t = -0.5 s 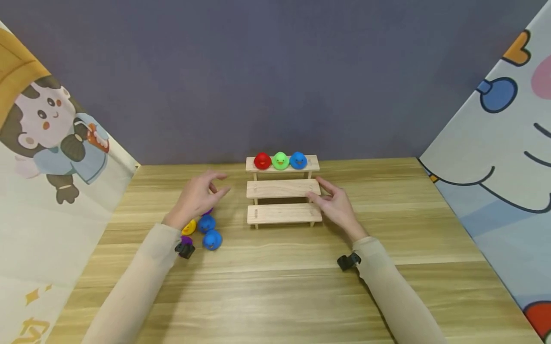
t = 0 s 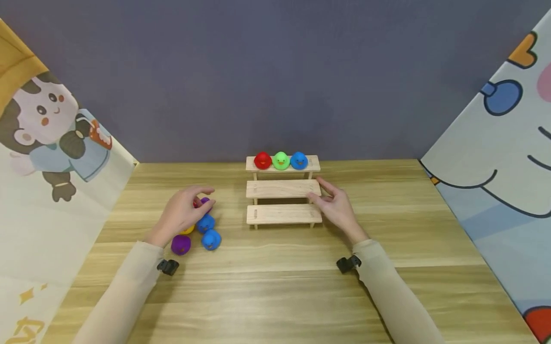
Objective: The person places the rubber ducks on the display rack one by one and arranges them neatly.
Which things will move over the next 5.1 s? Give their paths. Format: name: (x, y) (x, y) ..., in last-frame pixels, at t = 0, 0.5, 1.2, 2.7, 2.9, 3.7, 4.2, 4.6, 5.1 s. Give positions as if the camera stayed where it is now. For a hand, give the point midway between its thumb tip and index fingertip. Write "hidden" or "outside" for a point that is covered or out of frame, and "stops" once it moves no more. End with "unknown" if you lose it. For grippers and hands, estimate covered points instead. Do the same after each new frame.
purple rubber duck: (181, 245) (181, 245) (181, 245) (180, 246) (179, 246) (177, 245) (177, 243) (182, 237) (204, 225)
left hand: (214, 198) (201, 219) (187, 240) (183, 249) (181, 251) (179, 250) (178, 246) (185, 241) (207, 230)

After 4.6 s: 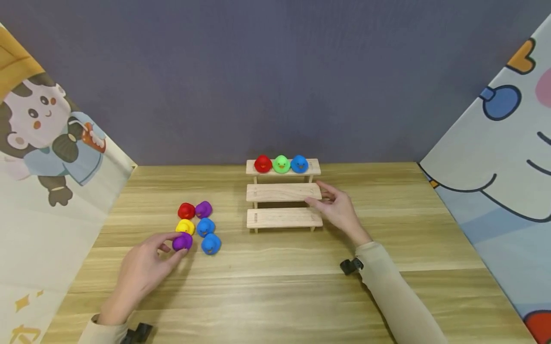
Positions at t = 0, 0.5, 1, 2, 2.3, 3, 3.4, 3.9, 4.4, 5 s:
purple rubber duck: (182, 242) (204, 230) (233, 215) (270, 191) (276, 188) (291, 187) (294, 186) (297, 188) stops
left hand: (185, 245) (207, 235) (237, 221) (275, 194) (281, 191) (296, 189) (301, 188) (305, 189) stops

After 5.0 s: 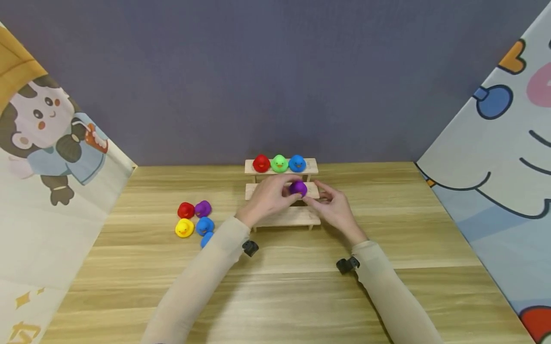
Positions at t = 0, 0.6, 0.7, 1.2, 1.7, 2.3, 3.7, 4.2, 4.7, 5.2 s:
yellow rubber duck: (184, 227) (184, 227) (184, 227) (184, 227) (184, 227) (184, 227) (184, 229) (183, 226) (185, 223) (192, 218)
left hand: (304, 188) (289, 194) (285, 196) (262, 208) (243, 219) (204, 229) (184, 232) (181, 230) (183, 227) (190, 221)

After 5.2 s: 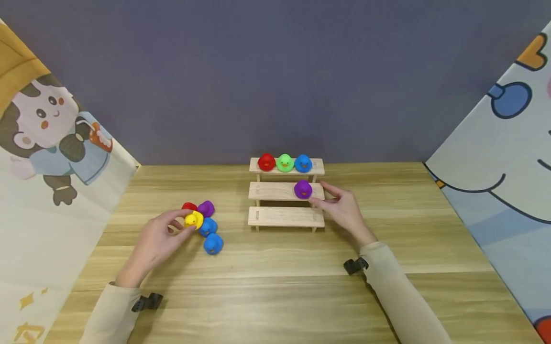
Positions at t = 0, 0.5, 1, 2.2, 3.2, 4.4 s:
yellow rubber duck: (194, 220) (214, 208) (233, 200) (263, 192) (277, 189) (284, 189)
left hand: (192, 222) (214, 211) (233, 203) (266, 193) (281, 190) (289, 189)

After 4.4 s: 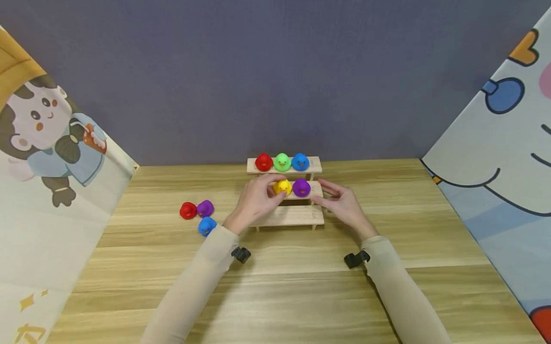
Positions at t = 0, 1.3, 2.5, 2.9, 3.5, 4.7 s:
left hand: (288, 186) (266, 196) (222, 221) (197, 213) (186, 211) (188, 211)

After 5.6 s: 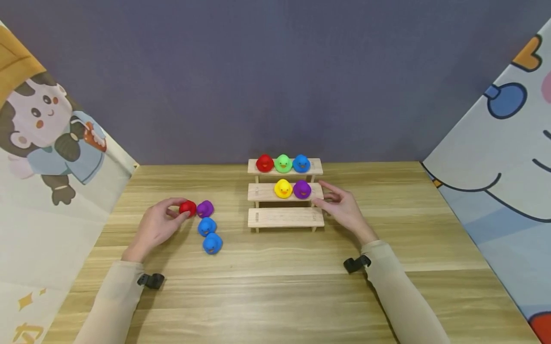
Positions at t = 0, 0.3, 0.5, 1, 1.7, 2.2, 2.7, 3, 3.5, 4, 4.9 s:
red rubber duck: (188, 208) (187, 208) (187, 206) (187, 205) (205, 199) (218, 198) (226, 195) (237, 194) (247, 189) (258, 189) (265, 190)
left hand: (187, 209) (186, 208) (187, 207) (187, 205) (205, 200) (217, 199) (227, 197) (238, 195) (249, 190) (260, 189) (269, 189)

